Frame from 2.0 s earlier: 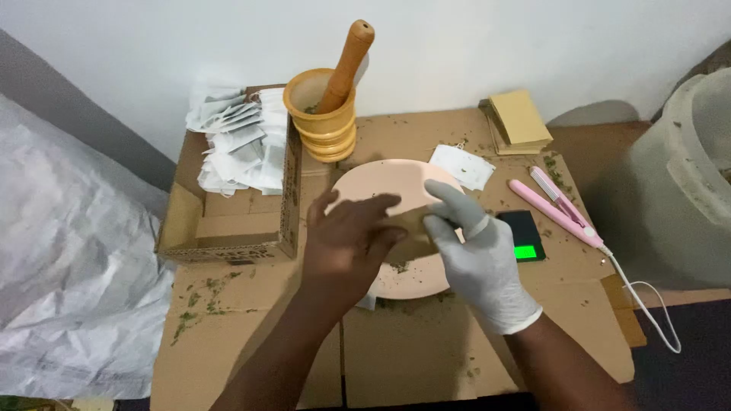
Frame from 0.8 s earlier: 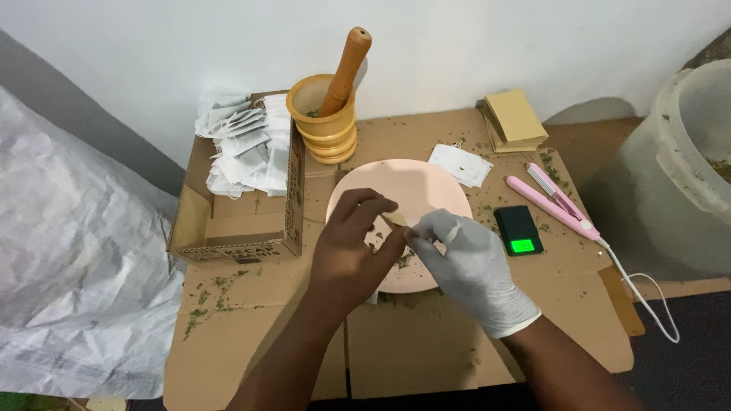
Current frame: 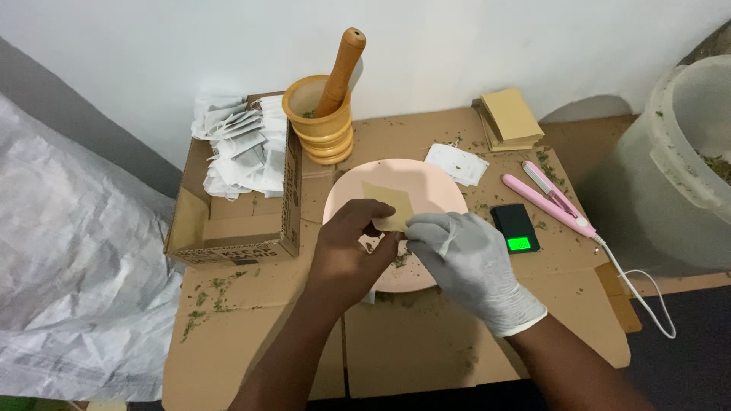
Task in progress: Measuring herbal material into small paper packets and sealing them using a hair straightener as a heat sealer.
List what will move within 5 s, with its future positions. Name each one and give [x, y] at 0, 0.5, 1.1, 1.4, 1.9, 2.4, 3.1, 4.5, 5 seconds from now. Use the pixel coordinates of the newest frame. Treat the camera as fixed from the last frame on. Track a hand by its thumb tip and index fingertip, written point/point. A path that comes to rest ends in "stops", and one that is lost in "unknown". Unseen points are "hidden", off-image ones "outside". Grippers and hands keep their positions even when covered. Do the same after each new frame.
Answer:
brown paper packet: [389, 207] [387, 210] [384, 210] [375, 208] [352, 238] [351, 247] [352, 251] [340, 254] [355, 257]
left hand: [391, 232]/[388, 210] [397, 237]/[394, 214] [399, 230]/[393, 210] [412, 231]/[403, 214] [321, 216]/[322, 179] [336, 226]/[328, 190] [333, 225]/[334, 199] [305, 241]/[320, 211] [324, 263]/[323, 213]
right hand: [409, 232]/[411, 239] [431, 235]/[417, 237] [415, 256]/[417, 241] [412, 249]/[429, 246] [393, 255]/[398, 264] [397, 278]/[387, 251] [393, 281]/[373, 251] [389, 278]/[363, 260] [390, 260]/[382, 246]

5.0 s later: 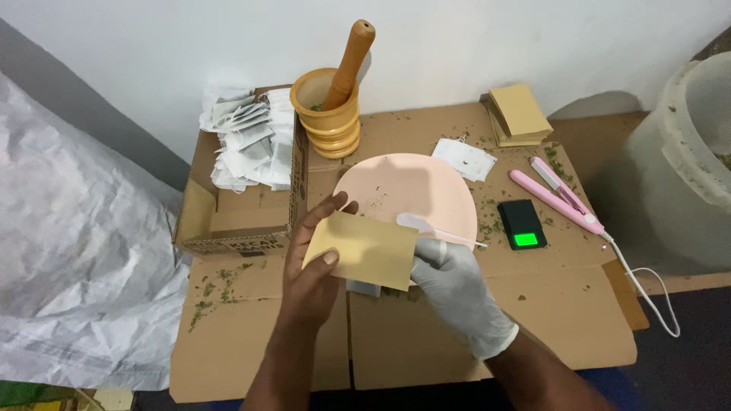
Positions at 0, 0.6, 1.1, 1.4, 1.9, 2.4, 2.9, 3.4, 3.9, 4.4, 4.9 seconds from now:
brown paper packet: [362, 250] [354, 269] [326, 278] [324, 279] [344, 275] [348, 273] [353, 276] [355, 279] [355, 280] [357, 278] [362, 273]
filled white tea bag: [363, 287] [363, 287] [363, 287] [357, 272] [381, 254] [386, 254] stops
left hand: [332, 256]/[331, 206] [366, 287]/[373, 232] [337, 303]/[329, 245] [336, 303]/[321, 248] [357, 295]/[339, 243] [359, 294]/[345, 240] [365, 298]/[350, 240] [367, 306]/[355, 242] [371, 309]/[358, 244] [372, 305]/[359, 240] [375, 298]/[359, 238]
right hand: [397, 254]/[389, 240] [374, 272]/[381, 271] [368, 264]/[366, 231] [361, 262]/[362, 261] [396, 245]/[397, 250] [400, 246]/[402, 251] [395, 245]/[394, 249] [397, 248]/[395, 249] [394, 251]/[396, 248] [381, 264]/[389, 251] [380, 271]/[389, 253]

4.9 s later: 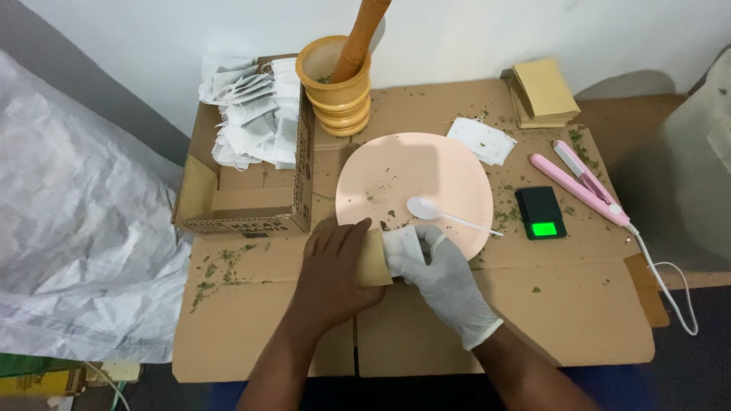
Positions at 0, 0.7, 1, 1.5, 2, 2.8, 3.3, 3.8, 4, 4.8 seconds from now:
brown paper packet: [370, 259] [374, 260] [377, 261] [374, 275] [384, 297] [383, 266] [380, 267] [369, 256] [363, 261] [373, 262]
filled white tea bag: [400, 249] [396, 253] [396, 253] [390, 271] hidden hidden hidden hidden hidden hidden
left hand: [383, 286]/[368, 222] [381, 289]/[374, 221] [383, 291]/[380, 222] [390, 307]/[399, 236] [407, 321]/[430, 263] [365, 278]/[363, 251] [362, 273]/[365, 262] [346, 264]/[349, 254] [350, 273]/[345, 263] [363, 271]/[346, 227]
right hand: [389, 258]/[399, 240] [392, 256]/[403, 242] [392, 258]/[404, 242] [396, 277]/[384, 262] [390, 302]/[401, 292] [405, 280]/[449, 286] [399, 291]/[439, 294] [401, 271]/[397, 252] [406, 261]/[407, 253] [404, 255]/[405, 205]

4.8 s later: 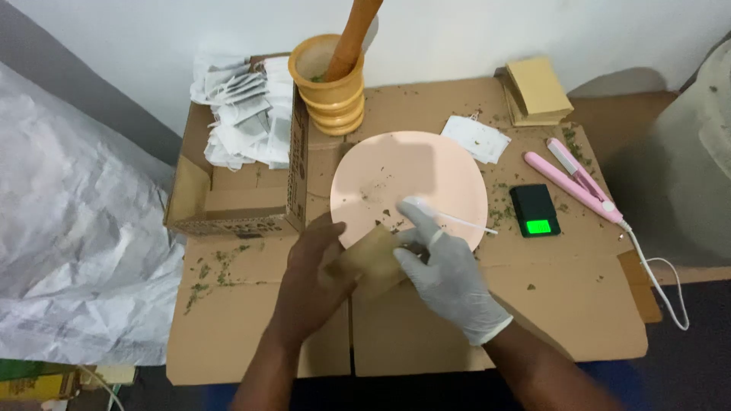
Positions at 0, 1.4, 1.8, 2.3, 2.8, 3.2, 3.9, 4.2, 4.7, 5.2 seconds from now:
pink hair straightener: [577, 184] [584, 182] [584, 182] [477, 208] [407, 235] stops
left hand: [357, 270]/[340, 226] [358, 242]/[361, 239] [356, 247]/[356, 250] [359, 247]/[363, 246] [358, 243]/[361, 241] [357, 244]/[361, 242] [356, 242]/[364, 242] [356, 246]/[361, 244] stops
right hand: [399, 254]/[399, 204] [573, 199]/[572, 172] [572, 194]/[572, 169] [465, 235]/[469, 172] [402, 257]/[399, 217] [397, 251]/[398, 221] stops

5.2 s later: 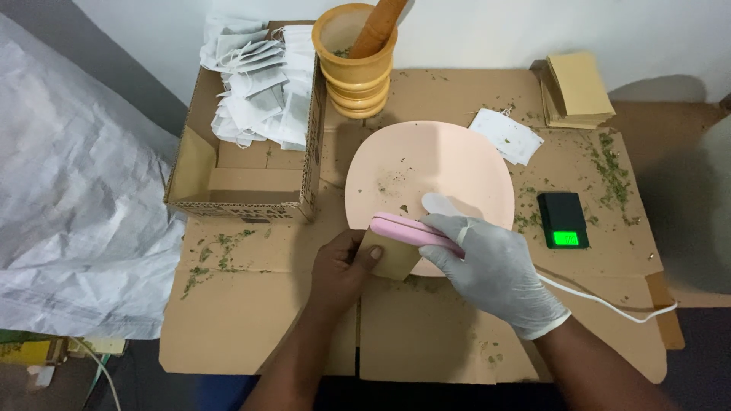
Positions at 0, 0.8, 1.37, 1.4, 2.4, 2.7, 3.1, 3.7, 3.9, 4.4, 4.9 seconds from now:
brown paper packet: [391, 250] [396, 237] stops
pink hair straightener: [435, 237] [445, 225] stops
right hand: [421, 249]/[426, 221] [432, 234]/[434, 204] stops

